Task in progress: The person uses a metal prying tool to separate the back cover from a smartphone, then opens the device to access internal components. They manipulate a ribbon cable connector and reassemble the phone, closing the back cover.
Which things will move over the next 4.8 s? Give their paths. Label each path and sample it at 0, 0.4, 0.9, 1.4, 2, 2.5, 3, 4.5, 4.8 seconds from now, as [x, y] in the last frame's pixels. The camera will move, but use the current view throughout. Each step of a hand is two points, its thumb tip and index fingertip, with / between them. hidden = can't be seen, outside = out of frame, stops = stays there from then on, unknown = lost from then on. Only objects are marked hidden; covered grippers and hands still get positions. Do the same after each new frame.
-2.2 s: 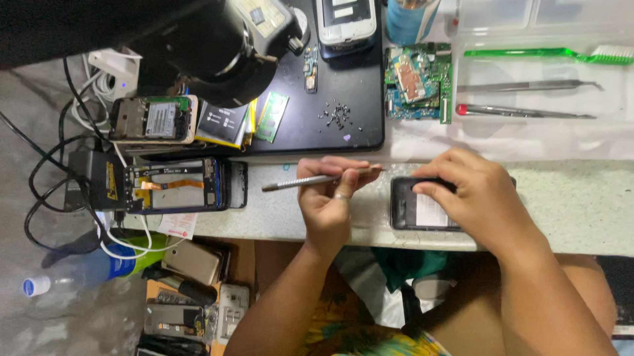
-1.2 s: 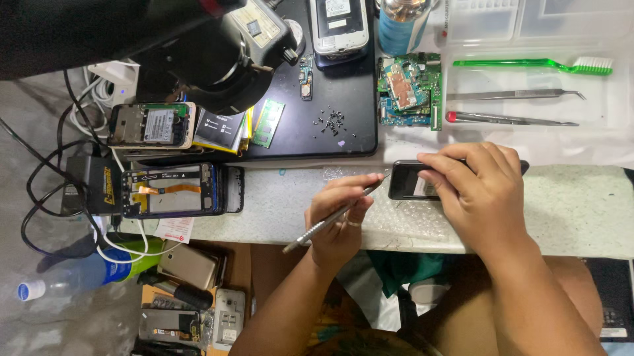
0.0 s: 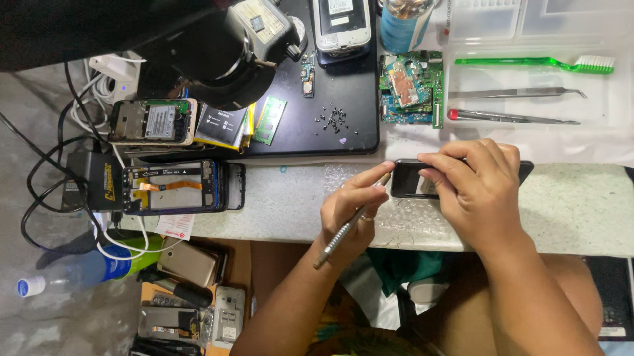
black smartphone: [460, 179] [457, 178] [453, 176] [452, 179] [451, 177] [449, 176] [450, 176] [469, 190] [446, 188]
silver-handled craft knife: [352, 221] [331, 179] [342, 193] [333, 161] [334, 172] [343, 189] [342, 188] [388, 217] [342, 198]
left hand: [381, 192]/[379, 186] [363, 174]/[354, 167] [380, 176]/[371, 172] [370, 158]/[354, 153] [376, 167]/[359, 161] [382, 170]/[369, 168] [380, 171]/[365, 168] [421, 189]/[421, 177] [380, 171]/[379, 170]
right hand: [423, 171]/[426, 156] [419, 172]/[424, 158] [417, 168]/[421, 155] [417, 167]/[422, 154] [416, 164]/[422, 152] [416, 163]/[421, 150] [415, 162]/[421, 150] [458, 130]/[462, 121] [462, 176]/[472, 151]

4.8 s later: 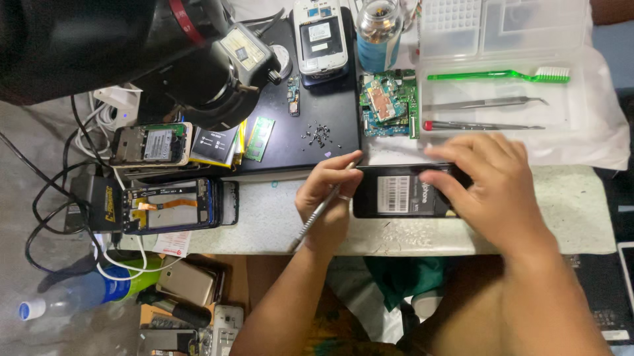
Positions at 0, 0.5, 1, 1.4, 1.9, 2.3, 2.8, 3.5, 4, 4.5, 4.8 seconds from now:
black smartphone: [416, 190] [403, 202] [398, 200] [398, 202] [400, 197] [395, 196] stops
silver-handled craft knife: [325, 205] hidden hidden hidden [491, 90] stops
flat metal prying tool: [488, 126] [488, 126] [488, 126] [497, 126] [459, 105] [335, 232] [349, 222] [361, 211] [363, 214] [367, 216] [368, 213]
left hand: [357, 177]/[355, 176] [431, 118]/[408, 117] [500, 85]/[491, 93] [492, 104]/[490, 106] [434, 134]/[453, 106] [348, 221]/[347, 212] [355, 229]/[356, 211] [363, 218]/[363, 210] [367, 218]/[366, 210] [367, 234]/[369, 209] [369, 231]/[370, 209]
right hand: [428, 178]/[434, 154] [412, 182]/[408, 174] [418, 170]/[411, 163] [420, 169]/[414, 163] [424, 166]/[416, 167] [418, 165]/[412, 166] [416, 165]/[410, 169] [418, 164]/[410, 168] [416, 166]/[409, 168] stops

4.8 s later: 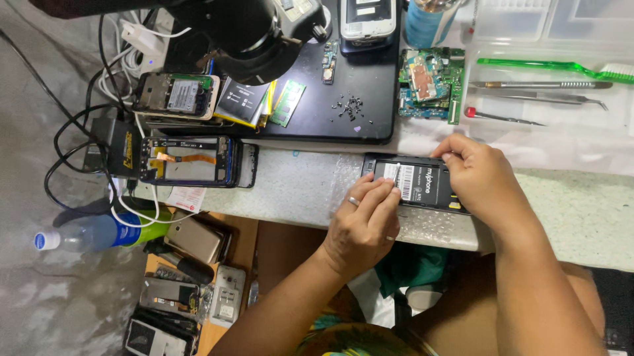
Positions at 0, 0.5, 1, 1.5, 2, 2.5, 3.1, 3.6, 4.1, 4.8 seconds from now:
black smartphone: [419, 183] [417, 179] [418, 178] [416, 179] [412, 182] [424, 181] [445, 165] stops
flat metal prying tool: [392, 194] [390, 189] [392, 187] [379, 191] [386, 196] [384, 188] [426, 168] [424, 155] stops
left hand: [391, 213]/[396, 189] [392, 203]/[398, 181] [391, 200]/[400, 178] [382, 194]/[399, 172] [404, 280]/[390, 194] [376, 201]/[378, 174] [437, 168]/[414, 160] [447, 157]/[399, 163] [442, 151]/[398, 159] [446, 152]/[406, 164]
right hand: [447, 155]/[438, 154] [445, 156]/[436, 155] [447, 155]/[440, 155] [447, 157]/[436, 154] [440, 154]/[436, 153] [454, 164]/[452, 165] [512, 137]/[437, 138] [510, 131]/[437, 131] [499, 126]/[426, 122] [503, 128]/[432, 129]

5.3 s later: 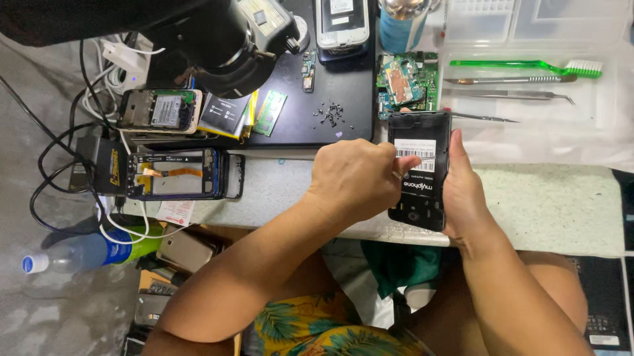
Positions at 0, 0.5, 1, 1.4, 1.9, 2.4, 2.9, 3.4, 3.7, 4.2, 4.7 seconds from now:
black smartphone: [418, 170] [414, 166] [412, 157] [412, 167] [417, 163] [415, 168] [417, 170] [421, 160] [429, 184] [432, 197] [444, 213]
flat metal prying tool: [396, 161] [398, 162] [394, 160] [395, 159] [397, 160] [391, 154] [392, 142] [386, 154] [389, 183] [383, 215] [411, 240]
left hand: [415, 159]/[382, 176] [412, 156]/[381, 166] [405, 146]/[384, 158] [402, 154]/[387, 167] [407, 155]/[388, 165] [409, 147]/[382, 155] [406, 142]/[380, 147] [379, 141]/[379, 139] [384, 218]/[395, 186] [331, 207]/[331, 194] [399, 273]/[415, 247]
right hand: [461, 133]/[410, 137] [458, 132]/[409, 141] [464, 146]/[404, 146] [427, 178]/[412, 127] [460, 141]/[408, 146] [452, 130]/[393, 152] [449, 129]/[391, 152] [440, 165]/[432, 134] [455, 174]/[439, 151] [454, 183]/[432, 167] [470, 189]/[442, 182]

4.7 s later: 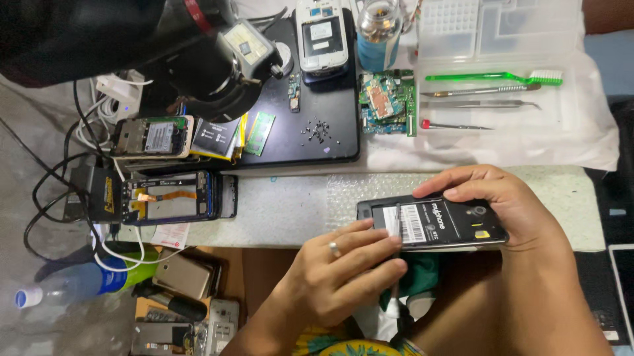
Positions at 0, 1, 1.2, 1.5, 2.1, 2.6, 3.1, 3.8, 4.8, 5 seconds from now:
black smartphone: [432, 222] [416, 199] [415, 202] stops
flat metal prying tool: [398, 252] [389, 221] [395, 223] [393, 222] [343, 229] [338, 235] [361, 241] [351, 235] [344, 214] [345, 213]
left hand: [390, 285]/[402, 259] [398, 235]/[394, 225] [404, 238]/[400, 235] [402, 244]/[395, 237] [351, 227]/[347, 222] [352, 230]/[342, 229] [377, 244]/[365, 250] [365, 236]/[364, 232] [358, 203]/[346, 199] [357, 202]/[346, 195]
right hand: [454, 197]/[428, 192] [452, 168]/[452, 184] [453, 169]/[453, 188] [451, 168]/[453, 184] [458, 175]/[458, 189] stops

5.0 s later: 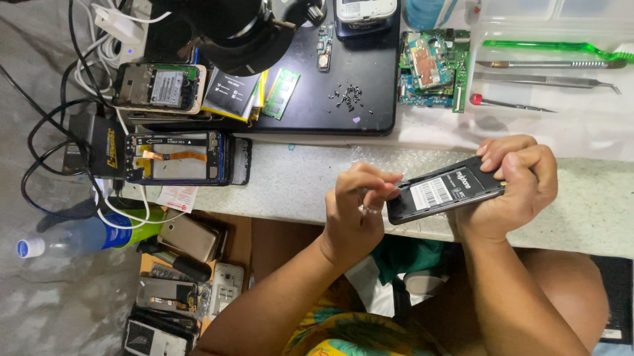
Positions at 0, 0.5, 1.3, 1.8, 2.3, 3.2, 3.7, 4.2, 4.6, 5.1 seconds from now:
black smartphone: [447, 189] [449, 189] [446, 189] [451, 187] [451, 184] [422, 156] [430, 165] [437, 174] [432, 165] [424, 157]
flat metal prying tool: [374, 196] [400, 224] [377, 202] [381, 201] [385, 195] [335, 156] [357, 192] [350, 218] [320, 198] [319, 177]
left hand: [388, 185]/[379, 177] [414, 220]/[410, 229] [400, 190]/[389, 187] [404, 196]/[397, 192] [405, 186]/[397, 181] [355, 155]/[347, 151] [371, 179]/[370, 175] [370, 230]/[360, 222] [314, 197]/[304, 195] [341, 172]/[333, 165]
right hand: [513, 162]/[505, 178] [510, 170]/[507, 182] [510, 173]/[500, 186] [516, 165]/[503, 183] [513, 162]/[503, 180] [461, 144]/[482, 122] [470, 150]/[501, 134] [465, 161]/[494, 162] [448, 150]/[481, 134] [393, 187]/[442, 130]

